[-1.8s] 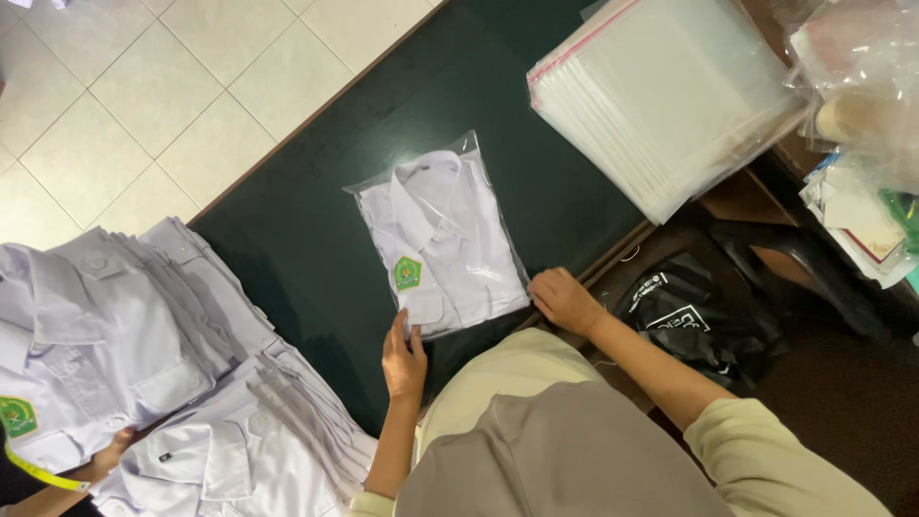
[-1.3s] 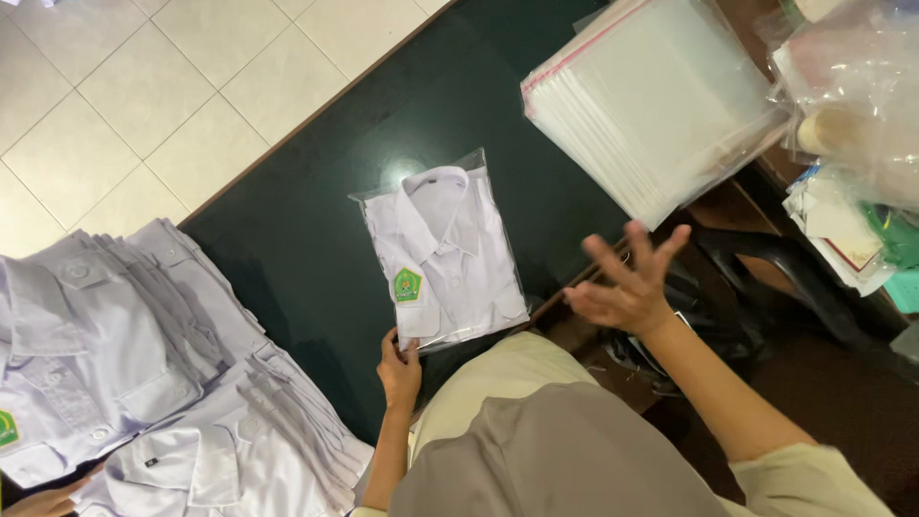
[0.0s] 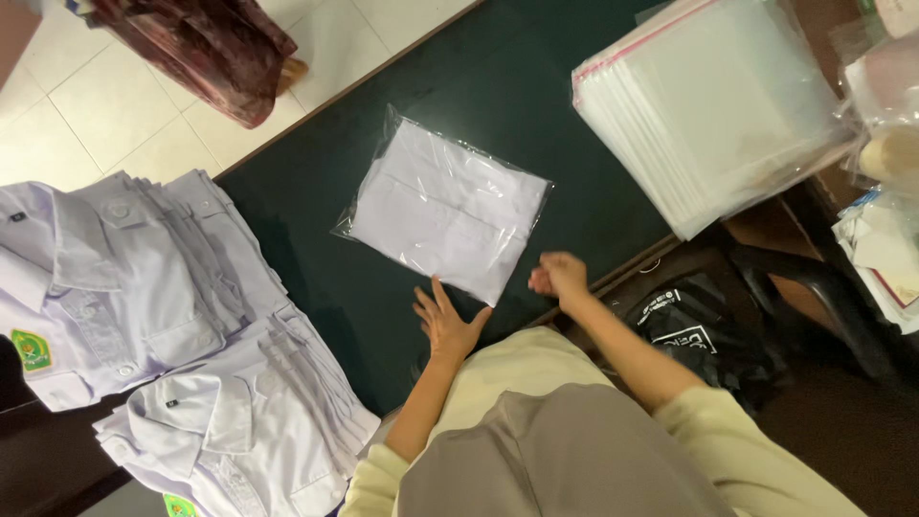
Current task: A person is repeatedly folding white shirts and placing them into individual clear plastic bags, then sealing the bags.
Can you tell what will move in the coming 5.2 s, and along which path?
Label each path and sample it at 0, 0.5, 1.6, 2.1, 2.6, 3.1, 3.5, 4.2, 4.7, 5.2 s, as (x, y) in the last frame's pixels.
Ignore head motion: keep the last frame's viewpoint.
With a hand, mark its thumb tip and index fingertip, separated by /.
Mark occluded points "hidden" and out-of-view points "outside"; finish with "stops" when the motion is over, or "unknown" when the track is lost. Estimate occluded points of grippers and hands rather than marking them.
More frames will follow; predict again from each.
white shirt in clear bag: (447, 210) (425, 199) (448, 281) (418, 185) (437, 214) stops
left hand: (496, 321)/(435, 285) (451, 297)/(406, 282) (372, 308)/(366, 324) (365, 282)/(347, 279) (430, 344)/(428, 326) (459, 319)/(456, 299) (482, 289)/(488, 262) (483, 273)/(496, 264) (457, 301)/(468, 289) (445, 312)/(446, 307)
right hand: (538, 266)/(535, 267) (532, 223)/(545, 202) (540, 231)/(552, 242) (534, 226)/(540, 230) (542, 290)/(536, 283) (513, 302)/(515, 294) (492, 327)/(483, 293) (493, 313)/(482, 291) (525, 285)/(529, 278) (523, 283)/(522, 275)

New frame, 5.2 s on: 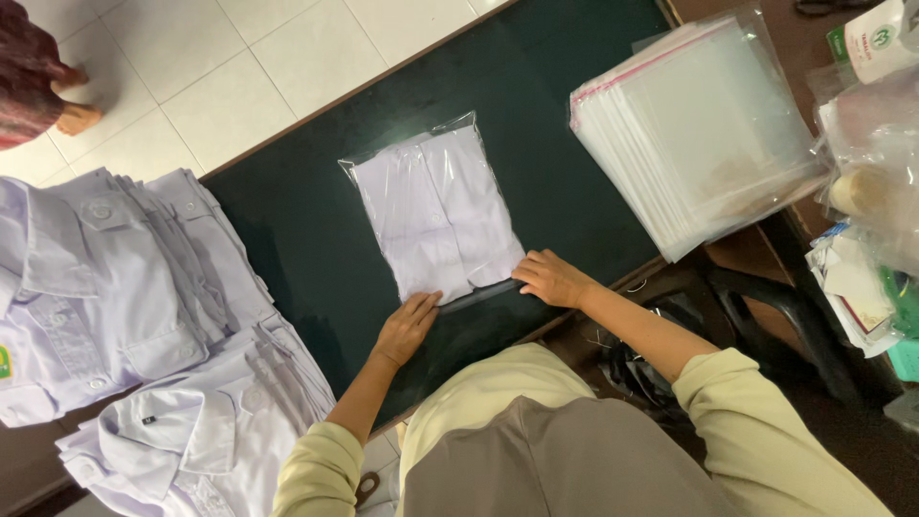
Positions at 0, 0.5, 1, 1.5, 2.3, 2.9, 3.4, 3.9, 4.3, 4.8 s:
white shirt in clear bag: (437, 214) (435, 214) (433, 212) (434, 209) (436, 206) (435, 209) (423, 240) (521, 270) (687, 67) outside
left hand: (439, 319)/(439, 314) (422, 306)/(427, 302) (425, 304)/(423, 296) (427, 298)/(422, 302) (415, 298)/(412, 291) (427, 296)/(425, 294) (461, 324)/(462, 324) (430, 246)/(447, 241) (447, 274)/(455, 279) (451, 265)/(461, 273)
right hand: (518, 293)/(517, 285) (510, 281)/(519, 283) (509, 279)/(512, 274) (508, 271)/(512, 270) (512, 269)/(515, 264) (460, 332)/(449, 292) (469, 315)/(453, 275) (586, 271)/(575, 260) (768, 24)/(745, 30) outside

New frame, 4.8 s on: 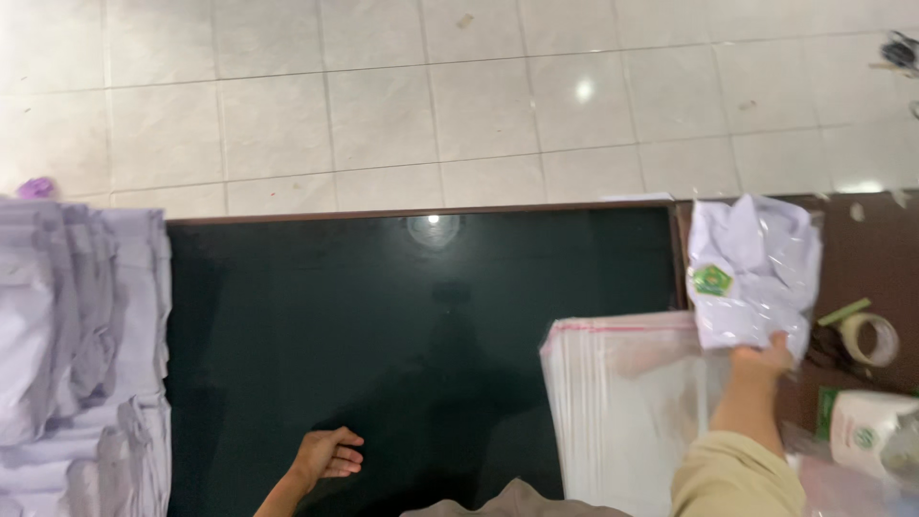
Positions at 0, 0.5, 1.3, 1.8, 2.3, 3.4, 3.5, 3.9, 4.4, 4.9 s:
folded white shirt with green badge: (57, 481) (57, 481) (30, 506) (81, 514) (367, 424) (396, 417) stops
large crinkled clear plastic wrapper: (854, 488) (854, 488) (854, 488) (854, 488) (854, 488) outside outside outside outside outside
left hand: (355, 441)/(362, 452) (359, 442)/(365, 441) outside outside outside/(284, 512) (336, 478)/(319, 468) stops
right hand: (787, 327)/(782, 308) (761, 338)/(793, 312) outside outside/(149, 505) (384, 465)/(406, 443) outside outside outside outside outside

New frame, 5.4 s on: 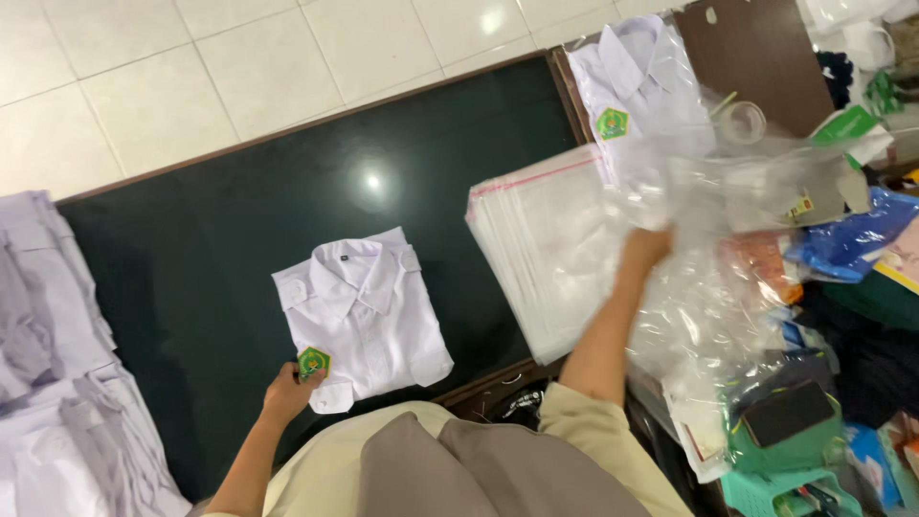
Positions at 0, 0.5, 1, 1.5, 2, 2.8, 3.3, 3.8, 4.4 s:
large crinkled clear plastic wrapper: (711, 266) (638, 241) stops
clear plastic shirt bag: hidden hidden (577, 251) (589, 239) (327, 284) (244, 415) (211, 371) (201, 363) (224, 326)
left hand: (326, 377)/(305, 379) (330, 376)/(310, 378) (324, 377)/(309, 385) (312, 370)/(290, 366) (301, 371)/(288, 356) (264, 411)/(261, 404) (236, 447)/(226, 442) (261, 446)/(239, 420) (265, 415)/(268, 383)
right hand: (657, 239)/(677, 224) (572, 199)/(607, 201) (623, 245)/(620, 239) (648, 260)/(629, 250) (371, 338)/(346, 346) (290, 516)/(282, 459) (309, 419)/(298, 431) (293, 376)/(279, 385) (346, 355)/(343, 365)

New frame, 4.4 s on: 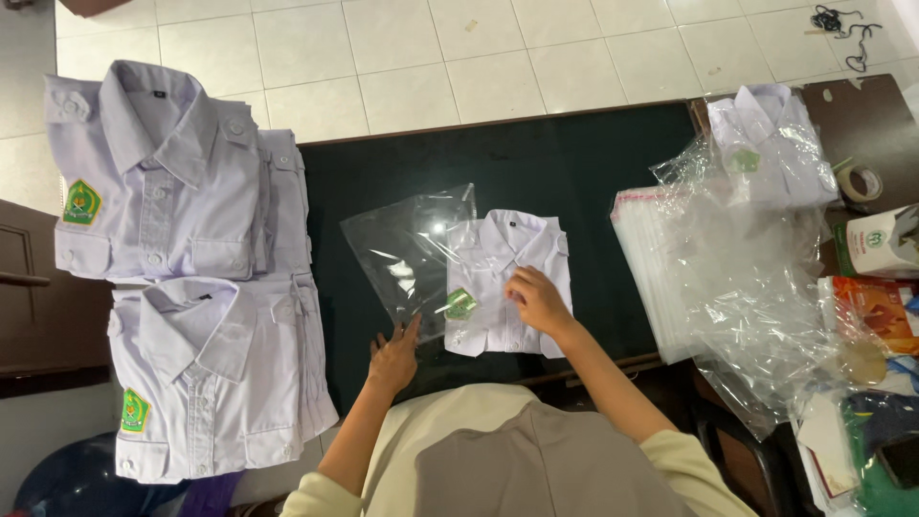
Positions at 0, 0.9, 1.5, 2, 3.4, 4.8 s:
folded white shirt with green badge: (507, 284) (507, 284) (510, 289) (566, 316) (560, 310) (548, 320)
clear plastic shirt bag: (414, 258) (395, 261) (383, 259) (386, 277) stops
left hand: (415, 351)/(423, 323) (429, 355)/(435, 323) (383, 350)/(372, 318) (496, 320)/(494, 288) (528, 295)/(490, 299) (548, 346)/(545, 331)
right hand: (513, 301)/(513, 306) (503, 303)/(509, 309) (526, 311)/(566, 299) (593, 295)/(618, 296) (573, 280)/(613, 284) (535, 336)/(557, 296)

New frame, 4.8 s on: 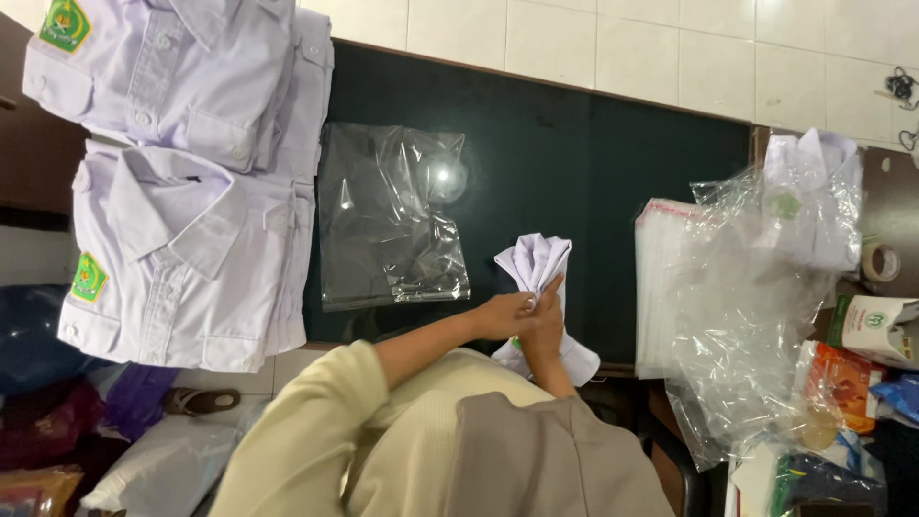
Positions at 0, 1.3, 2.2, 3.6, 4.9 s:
folded white shirt with green badge: (543, 304) (564, 312) (507, 324) (523, 277) (512, 268)
clear plastic shirt bag: (392, 215) (406, 219) (416, 219) (539, 238) (527, 255)
left hand: (540, 332)/(539, 316) (420, 291)/(408, 286) (479, 273)/(484, 256) (528, 278)/(510, 256) (473, 267)/(469, 285)
right hand: (524, 316)/(560, 283) (564, 303)/(591, 294) (504, 335)/(503, 310) (530, 254)/(508, 279) (508, 256)/(544, 237)

